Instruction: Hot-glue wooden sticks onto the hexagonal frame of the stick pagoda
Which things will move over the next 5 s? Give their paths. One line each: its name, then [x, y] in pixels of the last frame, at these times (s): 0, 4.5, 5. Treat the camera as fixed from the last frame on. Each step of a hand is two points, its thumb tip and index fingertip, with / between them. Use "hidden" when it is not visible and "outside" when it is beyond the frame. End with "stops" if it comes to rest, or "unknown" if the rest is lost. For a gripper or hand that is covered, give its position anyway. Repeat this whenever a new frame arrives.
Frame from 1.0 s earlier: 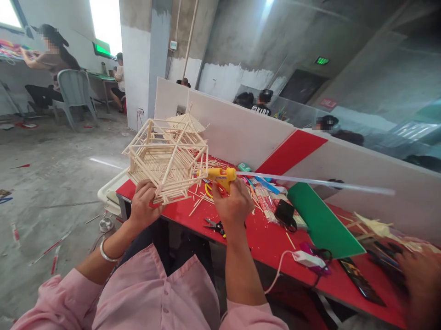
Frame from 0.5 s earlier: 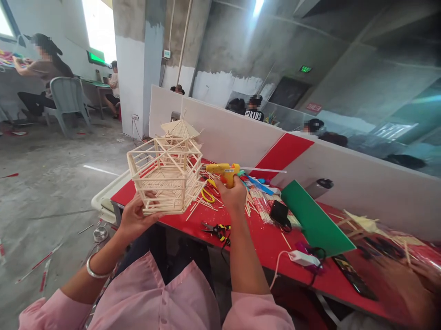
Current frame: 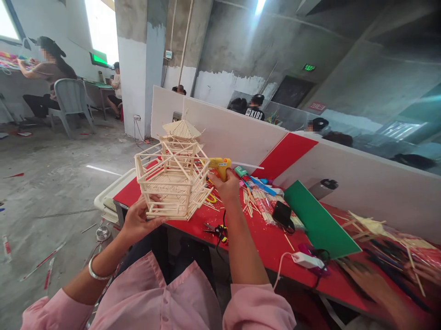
hexagonal wooden stick frame: [172, 183] hidden [159, 190]
yellow hot glue gun: [220, 166] [213, 190] [206, 196]
right hand: [209, 173]/[214, 175] [207, 197]/[207, 195] [202, 199]/[200, 199]

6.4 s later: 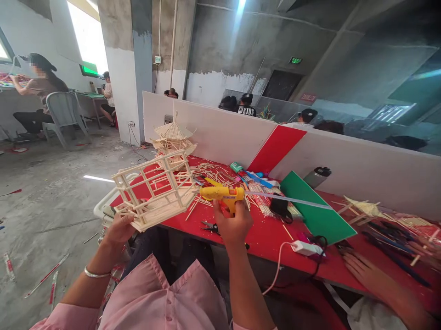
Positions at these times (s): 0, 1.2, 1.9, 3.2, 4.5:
yellow hot glue gun: [224, 195] [221, 197] [222, 201] [213, 205] [221, 203]
right hand: [216, 199]/[226, 199] [216, 201]/[225, 201] [211, 206]/[220, 212] [208, 210]/[217, 206] [212, 206]/[222, 216]

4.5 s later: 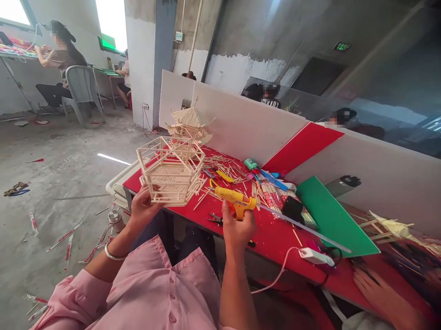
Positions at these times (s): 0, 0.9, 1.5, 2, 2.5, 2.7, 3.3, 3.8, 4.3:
hexagonal wooden stick frame: [170, 171] [180, 177] [178, 178] [176, 176] stops
yellow hot glue gun: [236, 199] [206, 198] [180, 197] [199, 198] [184, 197] [200, 202] [221, 210] [243, 223] [254, 216]
black and yellow snips: [217, 220] [217, 220] [217, 220] [217, 220] [217, 220] [217, 220] [217, 220] [217, 220] [236, 217]
left hand: [166, 199]/[161, 200] [172, 193]/[168, 195] [169, 194]/[168, 196] [163, 193]/[163, 194] [152, 191]/[155, 188] [164, 187]/[166, 187] [167, 192]/[166, 194] [189, 212]/[190, 216] [231, 226]/[227, 220]
right hand: [225, 201]/[234, 212] [204, 203]/[211, 204] [183, 201]/[186, 194] [192, 202]/[199, 204] [183, 200]/[188, 197] [194, 205]/[200, 208] [216, 212]/[222, 219] [239, 229]/[240, 233] [245, 222]/[246, 223]

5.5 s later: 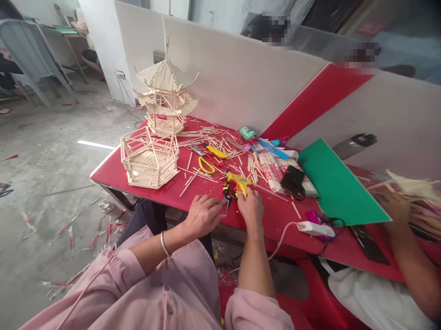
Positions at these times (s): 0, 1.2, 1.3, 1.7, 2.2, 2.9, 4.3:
long wooden stick: hidden [176, 190] [176, 190] [176, 190] [176, 190] [176, 190] [186, 181]
left hand: [223, 214]/[220, 208] [142, 197]/[143, 193] [151, 199]/[152, 195] [135, 191]/[132, 182] [141, 195]/[139, 183] [142, 198]/[142, 187] [184, 192]/[183, 198]
right hand: [241, 192]/[244, 187] [182, 158]/[179, 149] [179, 154]/[174, 146] [179, 173]/[177, 165] [176, 188]/[177, 177] [172, 190]/[166, 188] [190, 178]/[192, 176]

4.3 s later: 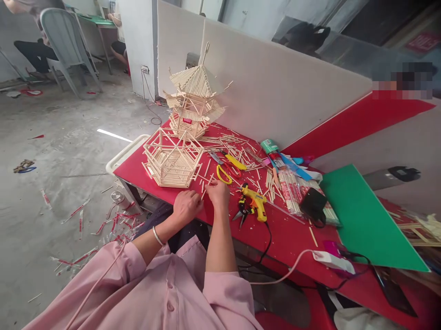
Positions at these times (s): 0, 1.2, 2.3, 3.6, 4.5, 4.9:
long wooden stick: [206, 189] [175, 195] [181, 209] [214, 185] [211, 182] [206, 182]
left hand: [200, 199]/[198, 204] [176, 197]/[180, 198] [189, 198]/[188, 202] [217, 208]/[218, 201] [215, 199]/[217, 199] [213, 196]/[209, 197]
right hand: [207, 185]/[209, 183] [176, 202]/[172, 198] [206, 197]/[205, 205] [222, 179]/[220, 180] [216, 175]/[214, 175] [226, 168]/[220, 173]

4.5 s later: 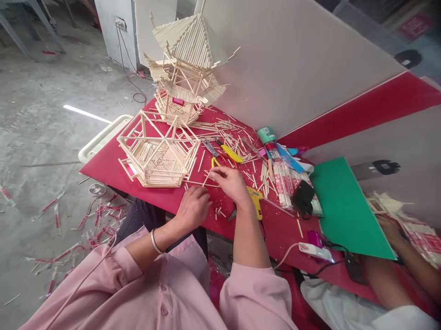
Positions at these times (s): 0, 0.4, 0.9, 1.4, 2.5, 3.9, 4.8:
short wooden stick: hidden hidden hidden hidden [159, 194] [125, 173] [135, 170]
left hand: [209, 200]/[211, 200] [208, 199]/[203, 200] [212, 203]/[215, 202] [206, 199]/[205, 203] [157, 191]/[156, 199] [127, 177]/[123, 181] [133, 177]/[128, 177]
right hand: [211, 172]/[208, 172] [227, 170]/[218, 173] [211, 178]/[206, 181] [212, 175]/[211, 176] [163, 197]/[160, 194] [149, 203]/[146, 199] [152, 205]/[150, 203]

